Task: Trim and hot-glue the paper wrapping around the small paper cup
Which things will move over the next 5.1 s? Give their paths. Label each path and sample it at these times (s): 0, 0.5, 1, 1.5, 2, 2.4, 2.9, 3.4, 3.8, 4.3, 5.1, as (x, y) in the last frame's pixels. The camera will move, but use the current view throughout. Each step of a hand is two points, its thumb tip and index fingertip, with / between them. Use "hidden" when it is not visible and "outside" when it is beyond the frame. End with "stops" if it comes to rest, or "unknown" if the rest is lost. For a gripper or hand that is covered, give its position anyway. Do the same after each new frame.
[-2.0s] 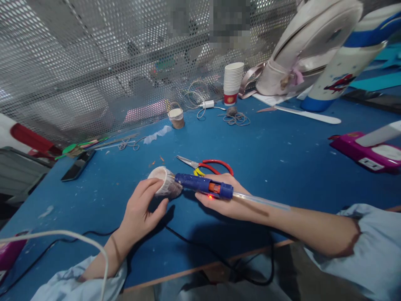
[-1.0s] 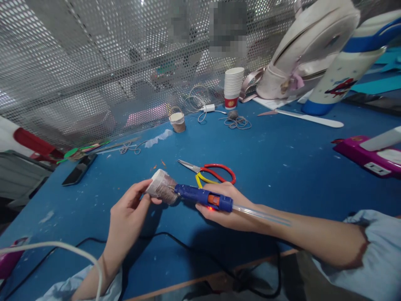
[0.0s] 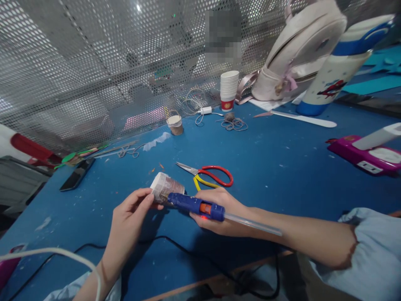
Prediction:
right hand: (193, 215)/(196, 215) (192, 214)/(197, 214) (193, 213)/(202, 215) (193, 219)/(199, 220) (194, 214)/(200, 216) (194, 217)/(198, 217) (195, 219)/(199, 218) (195, 222)/(201, 221) (196, 217)/(200, 215) (195, 221)/(200, 219) (198, 219)/(202, 219)

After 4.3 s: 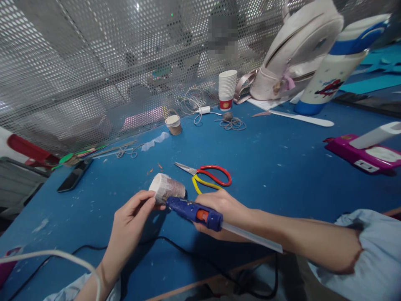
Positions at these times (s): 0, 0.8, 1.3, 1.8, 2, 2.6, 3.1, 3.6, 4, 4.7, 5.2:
small paper cup with printed wrapping: (167, 189) (165, 190) (162, 191) (157, 194) (158, 195) (157, 194) (158, 192) (157, 191) (157, 190) (157, 191) (154, 187)
blue hot glue gun: (194, 212) (198, 211) (198, 210) (198, 204) (200, 201) (200, 194) (196, 197) stops
left hand: (155, 198)/(158, 197) (152, 195)/(153, 195) (150, 198)/(151, 203) (155, 203)/(156, 205) (158, 205)/(158, 209) (160, 214)/(164, 209) (159, 215)/(170, 201) (165, 211)/(172, 195) (167, 212)/(169, 197) (151, 213)/(161, 206) (155, 209)/(162, 202)
right hand: (193, 221)/(199, 219) (196, 219)/(200, 220) (196, 218)/(201, 219) (195, 213)/(202, 216) (195, 209)/(203, 213) (196, 206)/(201, 206) (194, 207)/(202, 206) (195, 208)/(203, 207) stops

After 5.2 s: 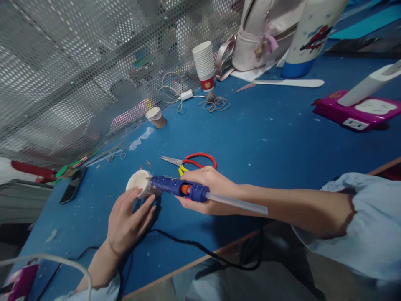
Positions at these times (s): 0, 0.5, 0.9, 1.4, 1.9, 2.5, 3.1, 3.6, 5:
small paper cup with printed wrapping: (143, 185) (144, 182) (143, 181) (141, 178) (143, 180) (148, 180) (140, 178) (144, 182) (147, 183)
blue hot glue gun: (179, 187) (179, 186) (177, 187) (177, 186) (177, 181) (176, 155) (161, 175) (165, 170) (162, 170)
left hand: (149, 204)/(153, 198) (150, 191)/(149, 191) (153, 191)/(152, 191) (147, 180)/(144, 192) (150, 180)/(146, 192) (131, 180)/(140, 188) (142, 186)/(156, 184) (148, 190)/(159, 195) (143, 183)/(153, 195)
right hand: (179, 198)/(189, 197) (180, 197)/(188, 195) (178, 199)/(187, 195) (178, 197)/(188, 194) (178, 193)/(187, 191) (167, 176)/(170, 167) (152, 191)/(155, 178) (155, 187)/(162, 176) (159, 185)/(162, 179)

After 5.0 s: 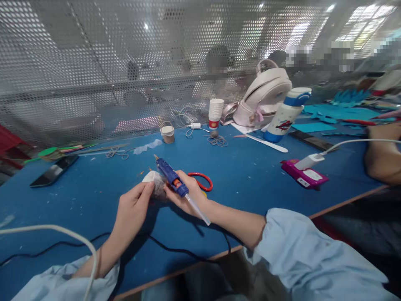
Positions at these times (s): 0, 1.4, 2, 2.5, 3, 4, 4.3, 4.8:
blue hot glue gun: (172, 177) (199, 153) (177, 179) (179, 178) (199, 163) (197, 161) (196, 160) (194, 168)
left hand: (153, 184)/(155, 198) (165, 186)/(157, 194) (162, 200)/(172, 192) (146, 204)/(152, 204) (17, 228)/(14, 219) (123, 195)/(126, 186) (152, 189)/(148, 189) (149, 191)/(141, 174)
right hand: (165, 190)/(169, 185) (184, 162)/(187, 162) (167, 198)/(173, 204) (164, 199)/(165, 199) (186, 175)/(186, 177) (186, 169)/(189, 171) (186, 172)/(189, 172) (185, 181)/(187, 181)

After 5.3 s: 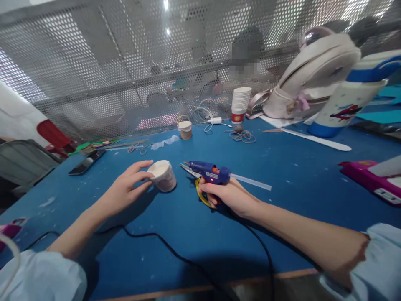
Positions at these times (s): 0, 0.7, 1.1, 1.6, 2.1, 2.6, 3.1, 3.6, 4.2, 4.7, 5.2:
small paper cup with printed wrapping: (163, 176) (165, 176) (162, 178) (164, 180) (171, 180) stops
blue hot glue gun: (210, 174) (210, 175) (208, 177) (204, 195) (195, 209) (195, 209) (196, 209) (196, 210) stops
left hand: (151, 181)/(155, 180) (153, 181)/(158, 179) (152, 182)/(157, 174) (153, 181)/(157, 181) (159, 185)/(162, 186) (160, 187)/(163, 189) stops
right hand: (199, 187)/(201, 190) (198, 189)/(201, 192) (197, 192)/(199, 194) (199, 205)/(198, 202) (196, 220)/(196, 216) (193, 219)/(195, 216) (192, 219)/(194, 217) (195, 223)/(194, 218) (194, 221)/(195, 218) (194, 221)/(195, 219) (194, 220)/(201, 220)

